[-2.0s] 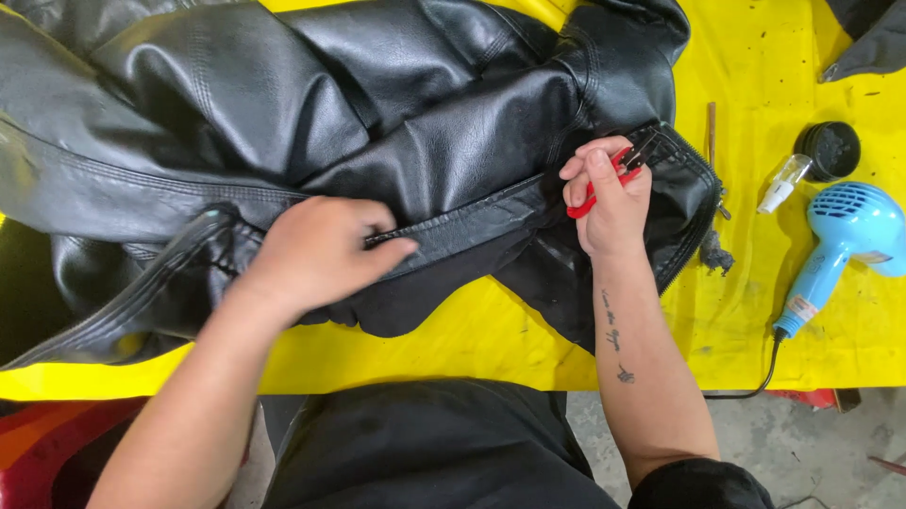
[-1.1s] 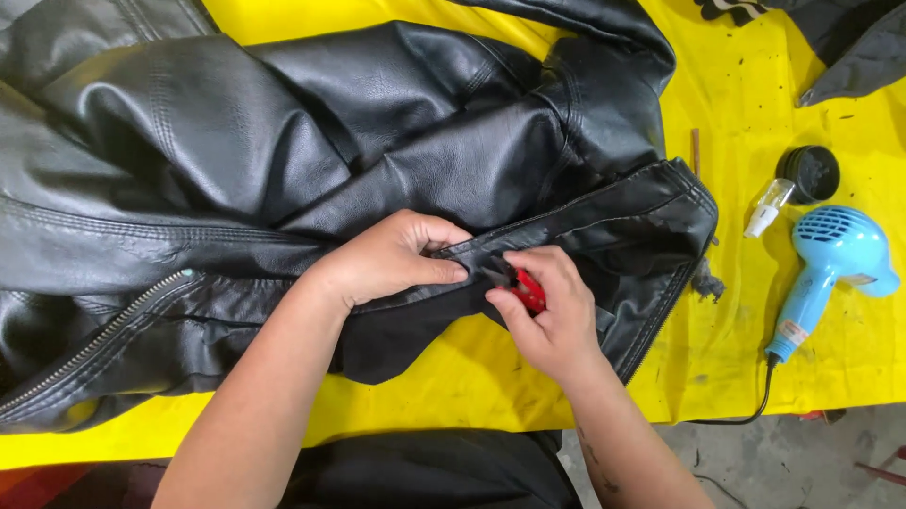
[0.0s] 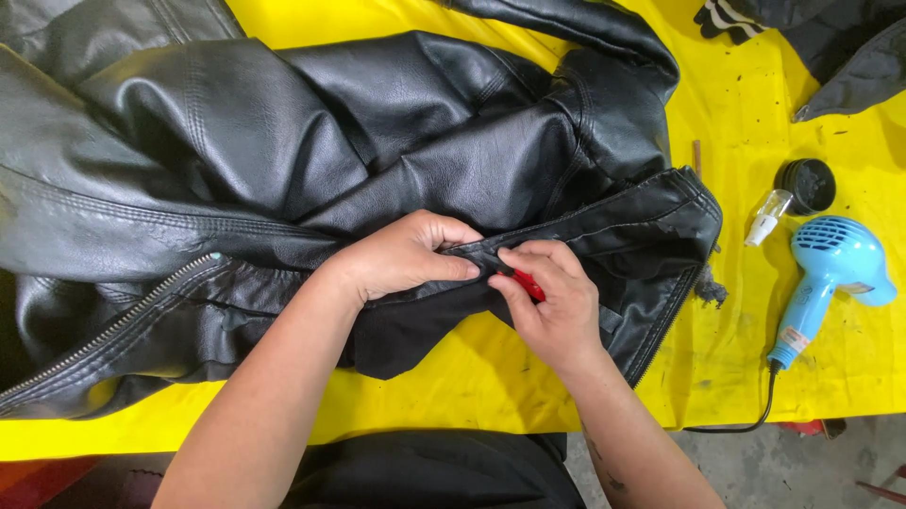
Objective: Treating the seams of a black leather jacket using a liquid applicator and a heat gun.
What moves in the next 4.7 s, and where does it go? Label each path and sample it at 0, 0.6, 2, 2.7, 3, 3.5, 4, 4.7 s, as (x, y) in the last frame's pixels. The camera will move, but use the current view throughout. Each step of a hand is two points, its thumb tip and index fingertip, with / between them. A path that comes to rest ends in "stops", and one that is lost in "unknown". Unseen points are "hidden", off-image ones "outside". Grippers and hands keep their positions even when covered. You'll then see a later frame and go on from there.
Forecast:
red thread snips: (521, 280) (538, 269) (543, 268) (544, 268) (540, 269) (526, 278) (549, 270) (700, 249)
left hand: (478, 274)/(497, 251) (480, 277)/(503, 247) (481, 278)/(507, 242) (478, 278)/(508, 241) (478, 279)/(507, 244) (484, 275)/(508, 244) (480, 277)/(504, 252) (474, 331)/(470, 316)
right hand: (494, 278)/(503, 254) (506, 264)/(515, 235) (514, 264)/(523, 236) (520, 260)/(525, 237) (509, 265)/(520, 239) (498, 269)/(510, 243) (518, 264)/(531, 235) (649, 230)/(720, 190)

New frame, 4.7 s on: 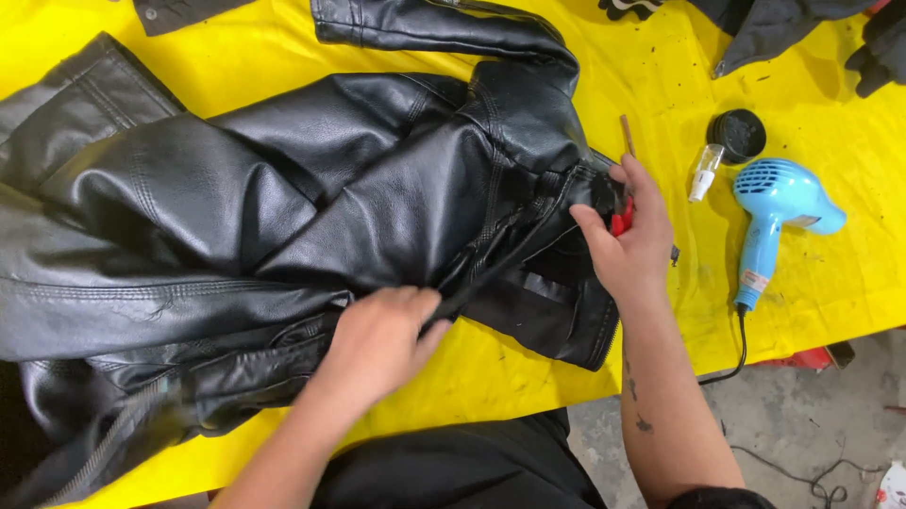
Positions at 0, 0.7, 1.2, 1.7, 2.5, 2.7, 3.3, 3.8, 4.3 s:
black leather jacket: (304, 238) (299, 250) (305, 261) (288, 234) (269, 233) (266, 231) (281, 220) (286, 227) (280, 220)
red thread snips: (621, 216) (642, 253) (782, 326) (518, 192) (523, 201) (525, 200) (554, 192) (560, 185) (552, 188)
left hand: (439, 330)/(434, 318) (226, 441)/(74, 447) outside/(67, 497) outside (300, 291)/(304, 231) stops
right hand: (575, 208)/(626, 161) (600, 252)/(612, 220) (710, 334)/(726, 315) (485, 188)/(510, 178) (495, 187)/(502, 185) (501, 184)/(503, 182) (554, 162)/(524, 166) (542, 166)/(519, 173) (533, 171)/(517, 175)

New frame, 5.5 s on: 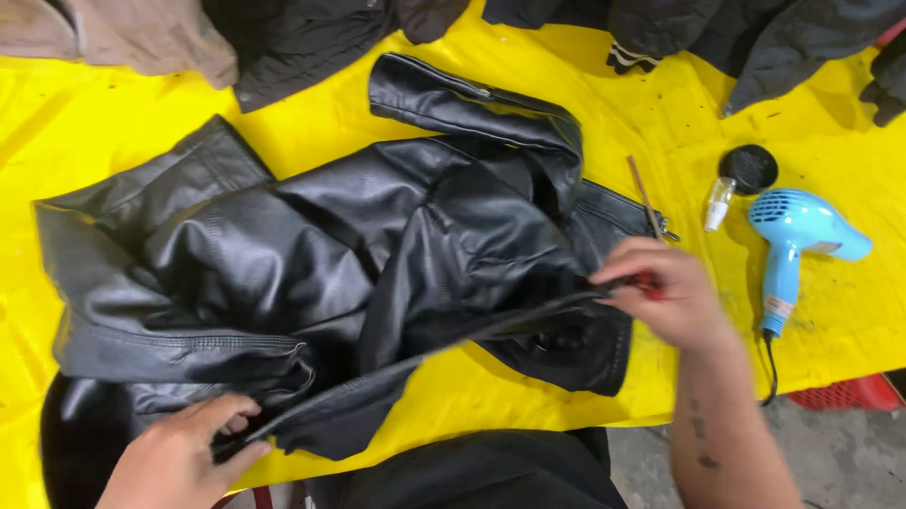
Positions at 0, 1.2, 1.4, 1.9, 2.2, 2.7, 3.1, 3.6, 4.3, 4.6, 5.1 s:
red thread snips: (641, 284) (657, 292) (597, 293) (601, 287) stops
left hand: (270, 447)/(259, 409) (417, 409)/(412, 392) (459, 392)/(460, 381) (437, 374)/(434, 368) (432, 373)/(430, 369) (431, 372)/(430, 367) (430, 371)/(429, 366) (454, 396)/(451, 365) (428, 378)/(450, 354) (537, 382)/(544, 351) (502, 299)/(497, 257)
right hand: (604, 287)/(588, 278) (622, 269)/(609, 258) (591, 267)/(584, 255) (588, 265)/(580, 255) stops

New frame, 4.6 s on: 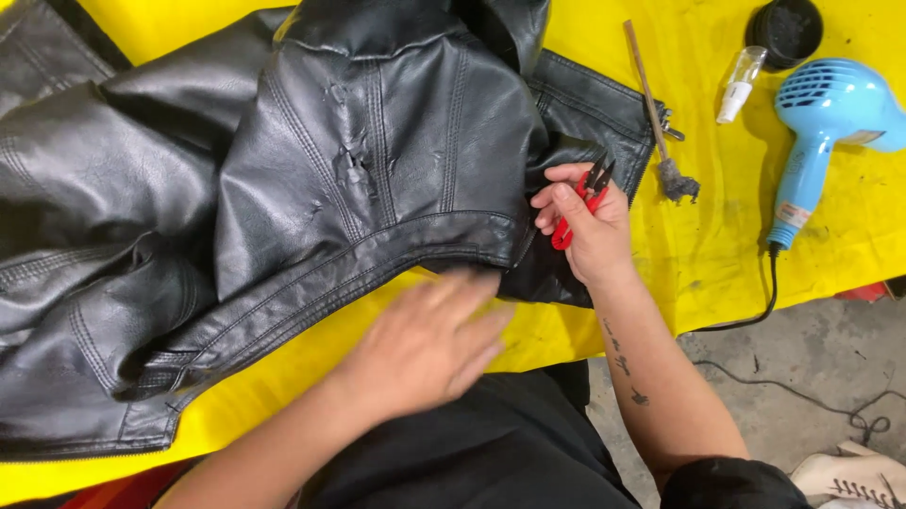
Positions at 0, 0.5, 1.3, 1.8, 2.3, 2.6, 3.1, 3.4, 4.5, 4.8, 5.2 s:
red thread snips: (580, 206) (584, 209) (615, 207) stops
wooden stick applicator with cloth tip: (653, 112) (653, 112) (653, 112) (629, 112) (614, 122) outside outside outside (861, 62) (507, 191) (567, 195)
left hand: (497, 343)/(505, 306) (456, 239)/(446, 185) (413, 306)/(412, 253) unknown
right hand: (557, 186)/(550, 176) (556, 188)/(551, 178) (613, 176)/(647, 144) (638, 150)/(658, 136) (655, 150)/(657, 142) outside/(894, 32) outside outside (830, 41)/(793, 45) (452, 213)/(448, 207) (501, 212)/(497, 213)

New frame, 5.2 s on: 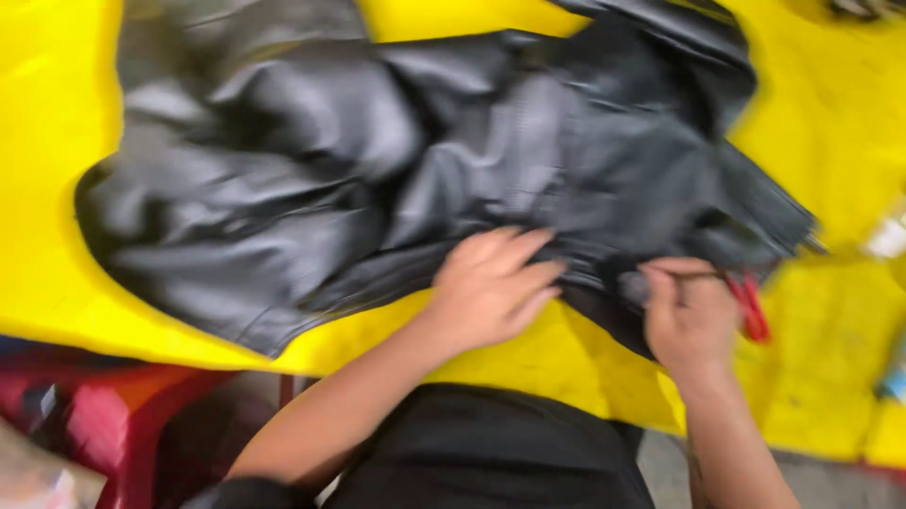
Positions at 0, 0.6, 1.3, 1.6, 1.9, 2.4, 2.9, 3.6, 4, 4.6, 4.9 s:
wooden stick applicator with cloth tip: (715, 274) (713, 242) (689, 264) (698, 261) (693, 259) (710, 251) (689, 248) (637, 261) (740, 278) (713, 260) (711, 247)
left hand: (551, 291)/(557, 267) (546, 267)/(564, 233) (546, 265)/(561, 234) (528, 248)/(542, 226) (510, 241)/(517, 202) (493, 237)/(520, 208) (496, 237)/(512, 212) (505, 241)/(516, 213) (506, 241)/(517, 212) (510, 239)/(522, 211) (507, 239)/(522, 222)
right hand: (658, 268)/(648, 267) (635, 252)/(638, 252) (594, 251)/(592, 247) (630, 275)/(630, 274) (588, 255)/(584, 252) (628, 264)/(624, 265) (611, 257)/(607, 257) (576, 255)/(572, 252) (657, 266)/(647, 266) (634, 265)/(629, 265) (592, 237)/(587, 234)

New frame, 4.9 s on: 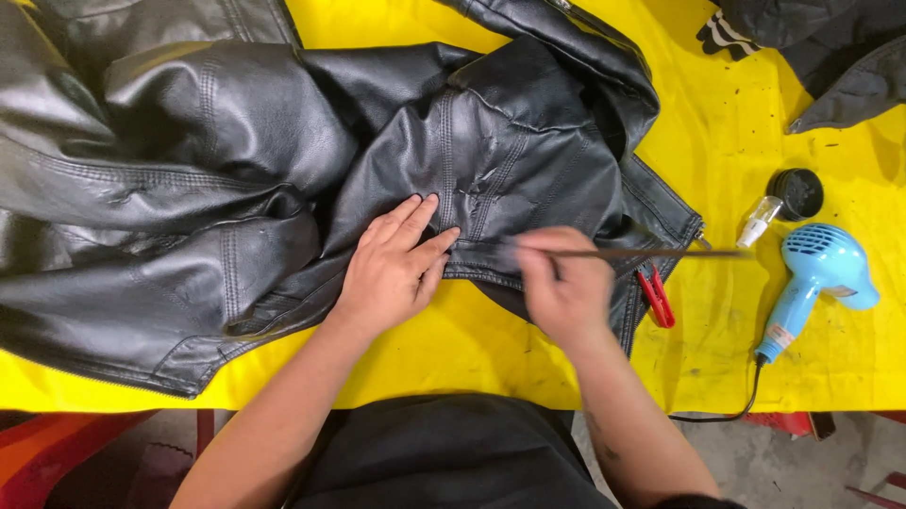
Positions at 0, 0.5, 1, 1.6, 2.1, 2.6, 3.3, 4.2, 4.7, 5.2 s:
wooden stick applicator with cloth tip: (623, 253) (519, 270) (500, 276) (476, 266) (472, 277) (510, 287) (519, 290) (468, 279) (458, 276) (454, 279)
left hand: (441, 253)/(454, 236) (436, 255)/(452, 236) (407, 329)/(413, 306) (392, 283)/(393, 254) (395, 284)/(394, 254) (396, 285)/(394, 253) (395, 287)/(393, 256) (393, 286)/(390, 259) (382, 287)/(390, 261) (378, 288)/(391, 262)
right hand: (522, 247)/(516, 245) (483, 289)/(484, 286) (460, 285)/(466, 288) (438, 288)/(442, 287) (434, 294)/(433, 295) (449, 299)/(449, 295) (454, 288)/(457, 282) (419, 277)/(416, 269) (405, 283)/(403, 276) (407, 282)/(405, 276)

